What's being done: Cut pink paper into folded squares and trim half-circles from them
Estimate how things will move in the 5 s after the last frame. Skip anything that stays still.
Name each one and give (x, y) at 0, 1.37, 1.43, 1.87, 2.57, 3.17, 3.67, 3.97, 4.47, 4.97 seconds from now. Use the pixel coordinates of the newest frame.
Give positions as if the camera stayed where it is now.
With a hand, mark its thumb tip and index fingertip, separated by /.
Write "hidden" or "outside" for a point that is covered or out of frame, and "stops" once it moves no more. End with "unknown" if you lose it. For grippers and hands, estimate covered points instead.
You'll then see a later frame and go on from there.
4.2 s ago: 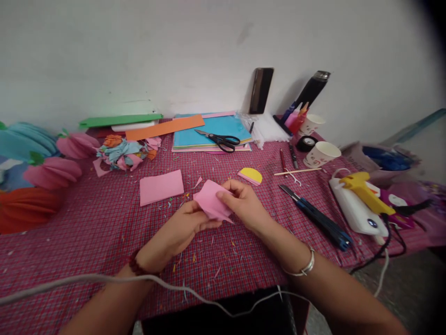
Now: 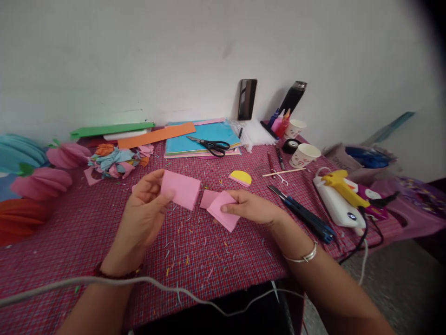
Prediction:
stack of folded pink papers: (224, 210) (239, 182) (240, 180) (229, 204) (210, 193) (211, 187) (209, 190) (210, 190) stops
folded pink paper piece: (208, 199) (222, 196) (218, 182) (230, 184) hidden hidden hidden hidden hidden hidden
left hand: (178, 192)/(170, 176) (212, 196)/(219, 197) (208, 188)/(219, 184) (211, 199)/(230, 189) (210, 197)/(209, 182) (205, 197)/(206, 173) (193, 176)/(204, 178) (203, 191)/(202, 196) (203, 193)/(205, 198) (200, 181)/(205, 193)

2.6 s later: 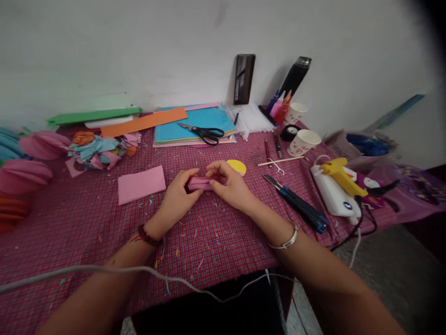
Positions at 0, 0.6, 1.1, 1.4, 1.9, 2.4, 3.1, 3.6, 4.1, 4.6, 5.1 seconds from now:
stack of folded pink papers: (200, 184) (202, 179) (198, 182) (200, 181) (204, 182) (202, 182) (213, 183) (211, 191) (206, 197) (207, 181) (202, 183)
left hand: (201, 189)/(200, 173) (196, 189)/(196, 163) (179, 167)/(193, 169) (193, 182)/(191, 188) (194, 185)/(195, 190) (188, 173)/(194, 185) (203, 191)/(194, 202) (201, 189)/(184, 201) (205, 192)/(198, 200) (197, 188)/(197, 176) (195, 188)/(197, 188)
right hand: (212, 183)/(208, 170) (207, 174)/(205, 166) (204, 185)/(206, 185) (211, 183)/(208, 183) (212, 184)/(205, 174) (201, 187)/(201, 184) (212, 175)/(218, 177) (214, 175)/(218, 179) (207, 184)/(213, 188) (212, 189)/(210, 190) (214, 184)/(209, 170)

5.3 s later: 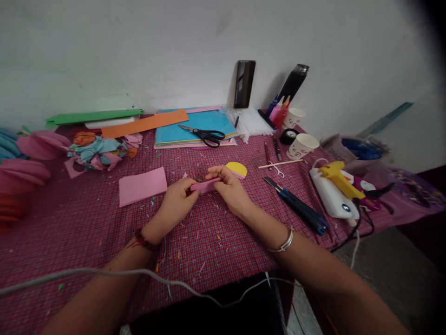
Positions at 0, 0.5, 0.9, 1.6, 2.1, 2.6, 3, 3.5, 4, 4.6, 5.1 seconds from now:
stack of folded pink papers: (205, 185) (205, 189) (207, 189) (216, 182) (221, 177) (198, 208) (207, 162) (199, 163) stops
pink paper sheet: (143, 186) (143, 186) (143, 186) (143, 186) (143, 186) (143, 186) (143, 186) (143, 186) (143, 186) (135, 185) (137, 164)
left hand: (197, 190)/(197, 195) (201, 192)/(198, 195) (197, 180)/(194, 185) (219, 213)/(204, 227) unknown
right hand: (215, 186)/(209, 172) (211, 192)/(212, 195) (202, 192)/(202, 187) (211, 182)/(212, 179) (216, 179)/(216, 177) (200, 213)/(207, 214) (210, 165)/(210, 167) (196, 163)/(189, 154) (188, 212)/(181, 213) (168, 186)/(160, 181) (166, 182)/(171, 174)

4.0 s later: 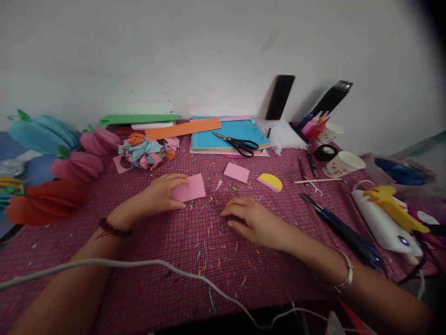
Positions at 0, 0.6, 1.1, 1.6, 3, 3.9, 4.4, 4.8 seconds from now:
pink paper sheet: (188, 188) (182, 187) (209, 170) (249, 172) (239, 207) (234, 172) stops
left hand: (183, 204)/(190, 184) (180, 196)/(187, 182) (196, 178)/(197, 175) (240, 206)/(238, 188) (237, 216)/(238, 222) (182, 199)/(185, 188) (180, 202)/(189, 193) (179, 194)/(180, 193)
right hand: (229, 221)/(220, 221) (207, 191)/(198, 185) (224, 189)/(222, 181) (261, 186)/(261, 191) (244, 211)/(248, 213) (243, 175)/(237, 166) (233, 198)/(226, 193) (232, 200)/(226, 197)

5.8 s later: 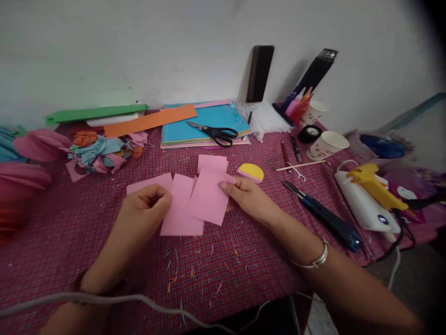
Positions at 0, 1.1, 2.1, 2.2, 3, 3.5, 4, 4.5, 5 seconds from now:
pink paper sheet: (211, 195) (206, 191) (200, 197) (203, 198) (210, 162) stops
pink paper sheet: (180, 207) (177, 192) (177, 192) (177, 192) (182, 213) (207, 195) (203, 209) (204, 207) (194, 193)
left hand: (172, 197)/(165, 210) (196, 201)/(199, 204) (200, 211)/(200, 216) (199, 211)/(200, 208) (175, 218)/(177, 188) (202, 217)/(204, 212) (193, 206)/(194, 202) (195, 221)/(198, 212) (193, 205)/(191, 202)
right hand: (217, 184)/(219, 196) (213, 191)/(212, 193) (225, 186)/(222, 172) (214, 189)/(211, 168) (210, 198)/(204, 189) (211, 191)/(208, 188) (204, 206)/(205, 198) (208, 204)/(204, 205) (199, 204)/(201, 206)

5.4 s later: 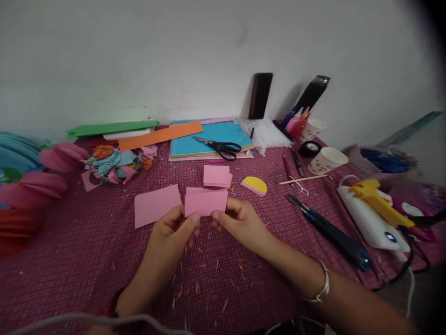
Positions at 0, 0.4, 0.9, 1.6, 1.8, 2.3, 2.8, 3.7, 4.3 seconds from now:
pink paper sheet: (206, 202) (209, 206) (213, 209) (217, 224) (223, 215) (207, 206) (214, 176) (215, 171) (215, 171)
pink paper sheet: (157, 205) (157, 205) (157, 205) (157, 205) (157, 205) (157, 205) (157, 205) (174, 211) (190, 218)
left hand: (199, 214)/(196, 224) (198, 219)/(196, 231) (206, 221)/(206, 225) (212, 225)/(206, 236) (219, 238)/(212, 251) (186, 213)/(182, 232) (159, 225)/(162, 200) unknown
right hand: (211, 215)/(211, 217) (217, 210)/(216, 201) (222, 206)/(222, 209) (212, 214)/(221, 219) (222, 202)/(229, 210) (217, 202)/(221, 206) (221, 176)/(218, 160) (212, 206)/(203, 189) (207, 206)/(214, 219)

